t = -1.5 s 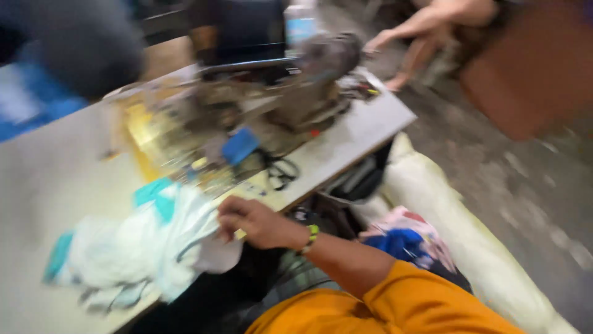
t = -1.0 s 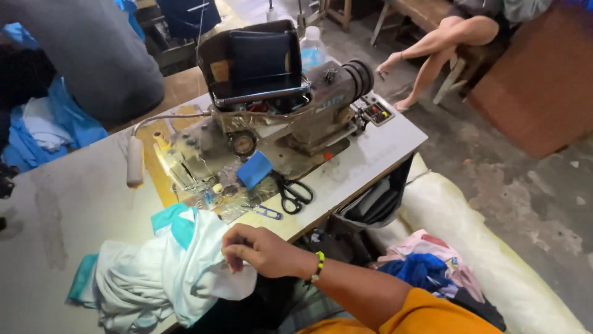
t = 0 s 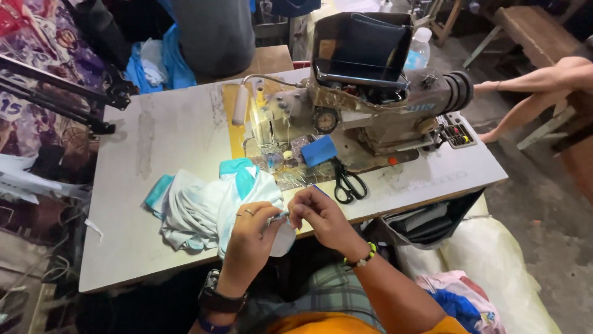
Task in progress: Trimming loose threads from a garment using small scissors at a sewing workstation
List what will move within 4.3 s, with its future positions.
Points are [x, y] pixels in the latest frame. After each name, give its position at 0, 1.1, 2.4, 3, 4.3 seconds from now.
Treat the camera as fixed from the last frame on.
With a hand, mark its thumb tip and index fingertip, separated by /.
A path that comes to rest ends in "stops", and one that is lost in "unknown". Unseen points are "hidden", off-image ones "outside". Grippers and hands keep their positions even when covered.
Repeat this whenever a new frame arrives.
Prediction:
white and teal garment: [221, 212] [228, 204] [231, 203] stops
left hand: [281, 220]/[280, 213] [274, 221]/[270, 224] [261, 221]/[262, 220] [220, 193]/[219, 186] [259, 220]/[258, 218]
right hand: [297, 206]/[296, 211] [303, 193]/[302, 200] [312, 179]/[311, 183] [306, 183]/[304, 186] [303, 189]/[301, 190]

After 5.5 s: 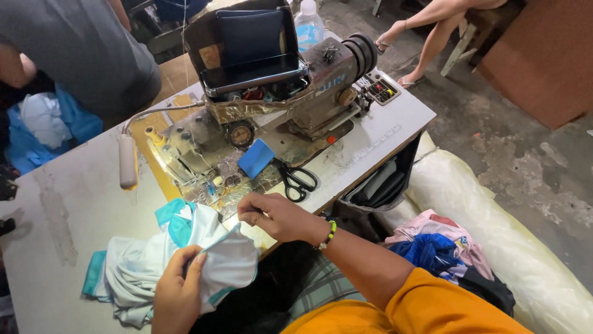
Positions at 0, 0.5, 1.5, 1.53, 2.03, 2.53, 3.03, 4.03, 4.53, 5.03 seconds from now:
white and teal garment: [171, 263] [168, 260] [161, 258] [160, 258] [165, 276] [159, 274] [164, 267] [178, 267] [182, 266] [181, 262]
left hand: [200, 258]/[205, 256] [213, 258]/[215, 261] [213, 247]/[211, 243] [211, 248]/[210, 242] [207, 276]/[190, 269] unknown
right hand: [243, 217]/[242, 217] [242, 219]/[242, 218] [235, 240]/[237, 238] [235, 239]/[237, 238] [238, 225]/[245, 225] [225, 227]/[229, 226] [226, 227]/[235, 227] [249, 226]/[269, 222] [250, 223]/[268, 218] [245, 234]/[267, 225]

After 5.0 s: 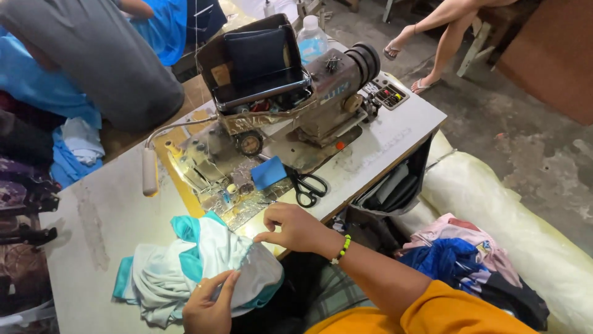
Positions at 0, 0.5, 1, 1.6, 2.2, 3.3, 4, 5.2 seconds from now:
white and teal garment: [197, 267] [197, 262] [189, 272] [186, 270] [176, 275] [195, 271] [189, 273] [181, 277]
left hand: [234, 275]/[232, 274] [221, 272]/[224, 273] [239, 275]/[233, 268] [240, 274]/[235, 279] [239, 273]/[236, 278] [218, 292]/[215, 285] [223, 280]/[223, 281] [225, 269]/[223, 265]
right hand: [256, 240]/[277, 231] [255, 237]/[276, 230] [251, 244]/[272, 234] [248, 253]/[269, 241] [249, 253]/[271, 243] [256, 225]/[263, 223] [259, 236]/[271, 233] [253, 241]/[263, 236]

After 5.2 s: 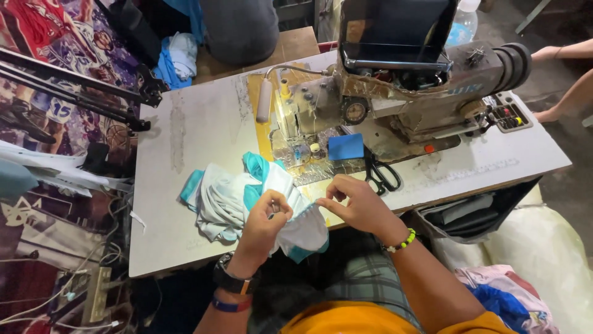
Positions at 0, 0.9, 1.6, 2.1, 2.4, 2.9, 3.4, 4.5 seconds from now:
left hand: [287, 215]/[287, 210] [303, 209]/[307, 209] [278, 228]/[279, 221] [268, 201]/[264, 200] [274, 197]/[272, 201] [277, 200]/[276, 202] [276, 202]/[276, 200] [299, 202]/[296, 201]
right hand: [320, 202]/[330, 202] [319, 201]/[333, 203] [330, 189]/[353, 191] [333, 178]/[360, 183] [332, 175]/[357, 187] [331, 177]/[355, 187] [332, 177]/[356, 188] [324, 185]/[352, 193]

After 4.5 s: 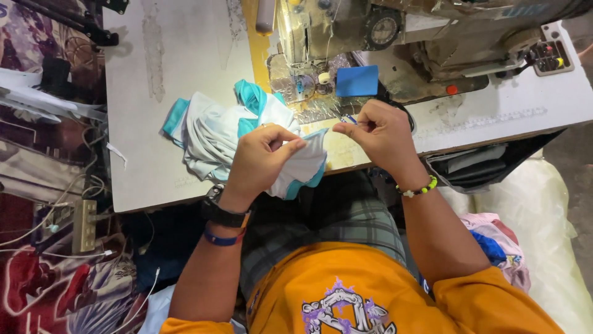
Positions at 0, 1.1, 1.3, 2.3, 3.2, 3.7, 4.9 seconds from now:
left hand: [304, 143]/[301, 141] [314, 140]/[315, 140] [285, 144]/[287, 133] [275, 158]/[268, 157] [274, 160]/[270, 161] [280, 153]/[275, 154] [285, 160]/[280, 158]
right hand: [335, 124]/[366, 135] [339, 129]/[328, 116] [335, 121]/[342, 120] [340, 121]/[360, 126] [344, 122]/[365, 128] [346, 126]/[370, 134] [346, 126]/[369, 135]

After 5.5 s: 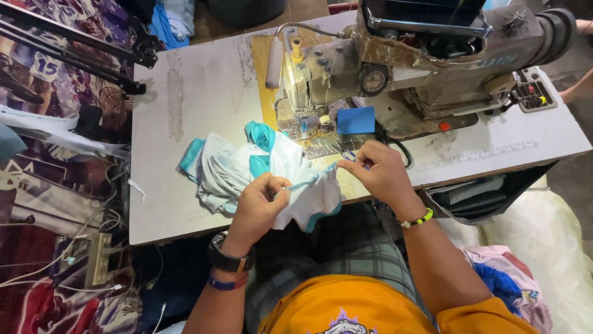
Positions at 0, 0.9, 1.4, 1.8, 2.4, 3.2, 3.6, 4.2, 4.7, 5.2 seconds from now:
left hand: [288, 191]/[285, 192] [285, 187]/[282, 185] [306, 184]/[301, 185] [292, 188]/[294, 175] [281, 199]/[265, 200] [290, 192]/[284, 190] [291, 193]/[286, 193] [278, 190]/[276, 191] [298, 187]/[292, 186] [295, 191]/[297, 181]
right hand: [341, 163]/[361, 171] [330, 167]/[354, 173] [332, 170]/[355, 174] [330, 169]/[353, 177] [340, 152]/[340, 139] [344, 160]/[360, 167] [346, 161]/[362, 169] [346, 163]/[363, 171] [343, 164]/[360, 171] [325, 182]/[345, 183]

